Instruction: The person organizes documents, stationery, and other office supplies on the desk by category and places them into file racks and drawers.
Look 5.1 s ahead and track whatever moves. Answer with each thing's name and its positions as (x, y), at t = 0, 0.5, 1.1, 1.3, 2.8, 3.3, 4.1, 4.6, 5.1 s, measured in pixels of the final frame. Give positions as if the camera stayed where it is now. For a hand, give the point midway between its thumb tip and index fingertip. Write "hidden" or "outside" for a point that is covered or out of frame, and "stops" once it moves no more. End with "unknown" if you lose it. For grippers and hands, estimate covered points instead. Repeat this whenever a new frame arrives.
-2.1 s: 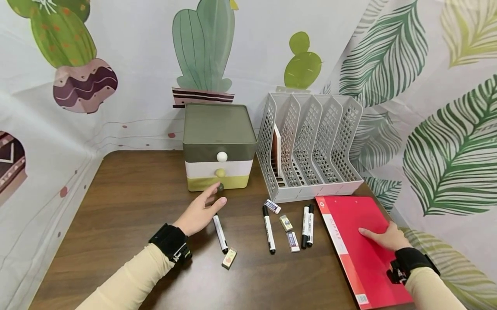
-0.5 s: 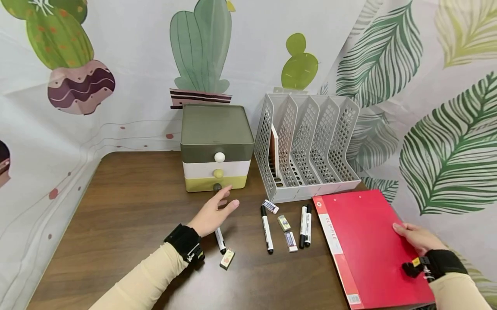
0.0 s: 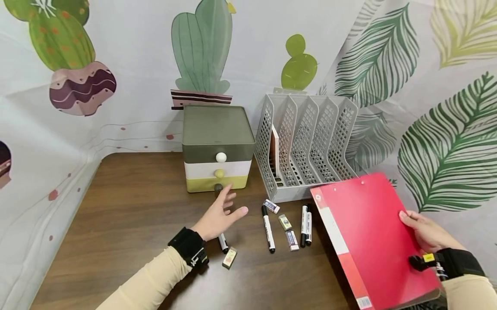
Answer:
red clip file folder: (357, 234) (340, 221) (312, 226) (308, 229) (289, 205) (288, 203) (282, 206) (282, 198) (278, 163)
left hand: (235, 195) (264, 200) (281, 205) (283, 212) (252, 180) (245, 167) (245, 168) (243, 168) (239, 156)

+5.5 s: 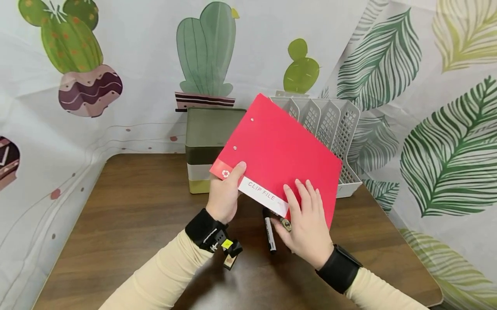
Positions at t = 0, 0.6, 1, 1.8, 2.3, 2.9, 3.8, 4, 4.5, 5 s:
red clip file folder: (280, 158) (286, 165) (287, 168) (305, 154) (339, 152) (340, 143) (321, 119) (316, 121) (313, 124) (311, 139)
left hand: (241, 161) (254, 176) (259, 181) (258, 168) (266, 173) stops
right hand: (277, 204) (282, 200) (282, 199) (316, 184) (331, 179) (330, 169) (313, 147) (310, 146) (308, 147) (304, 163)

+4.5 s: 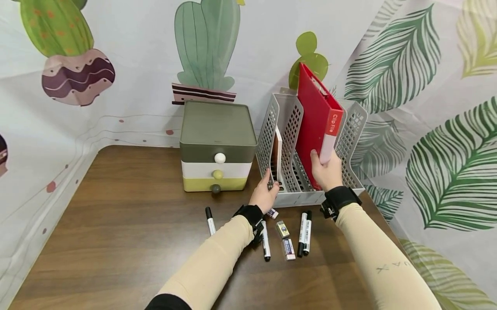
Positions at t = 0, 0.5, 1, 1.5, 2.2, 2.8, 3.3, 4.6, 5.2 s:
red clip file folder: (318, 125) (315, 140) stops
left hand: (269, 174) (269, 174) (269, 174) (269, 174) (269, 174) (269, 176) (258, 175) (171, 134) (177, 125)
right hand: (312, 150) (307, 166) (305, 168) (304, 168) (304, 167) (306, 166) (311, 160) (269, 149) (249, 154)

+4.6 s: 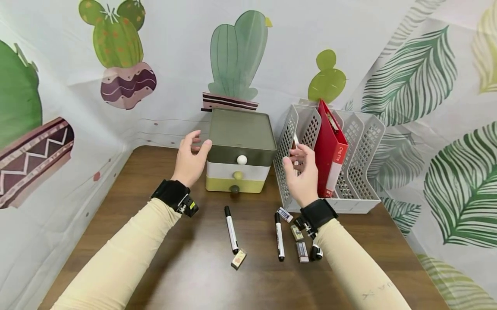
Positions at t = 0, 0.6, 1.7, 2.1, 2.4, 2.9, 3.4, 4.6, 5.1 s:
dark green drawer with white knob: (241, 156) (241, 156) (240, 156) (241, 157) (241, 158) (242, 166) (243, 172) stops
left hand: (201, 135) (206, 128) stops
right hand: (287, 152) (269, 157) (234, 161) (234, 162) (234, 164) (234, 181) (234, 190) (256, 209) (271, 218)

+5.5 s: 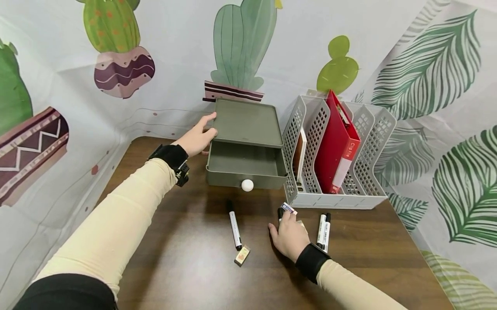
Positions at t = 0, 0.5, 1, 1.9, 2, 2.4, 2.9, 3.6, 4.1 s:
white marker with black cap: (282, 226) (278, 223) (286, 209) (274, 150) (261, 149) (237, 155) (233, 152) (227, 157) hidden
right hand: (274, 222) (276, 222) (285, 212) (280, 156) (269, 154) (245, 161) (241, 165) (242, 165) (244, 159)

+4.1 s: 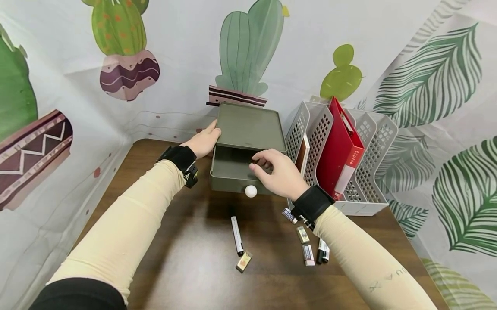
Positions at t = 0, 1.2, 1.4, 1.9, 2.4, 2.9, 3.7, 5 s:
white marker with black cap: (236, 232) (236, 232) (236, 232) (236, 232) (235, 228) (234, 227) (242, 216) (260, 216)
right hand: (248, 164) (228, 225) (228, 226) (229, 220) (228, 220) (232, 218) (241, 215) (251, 216)

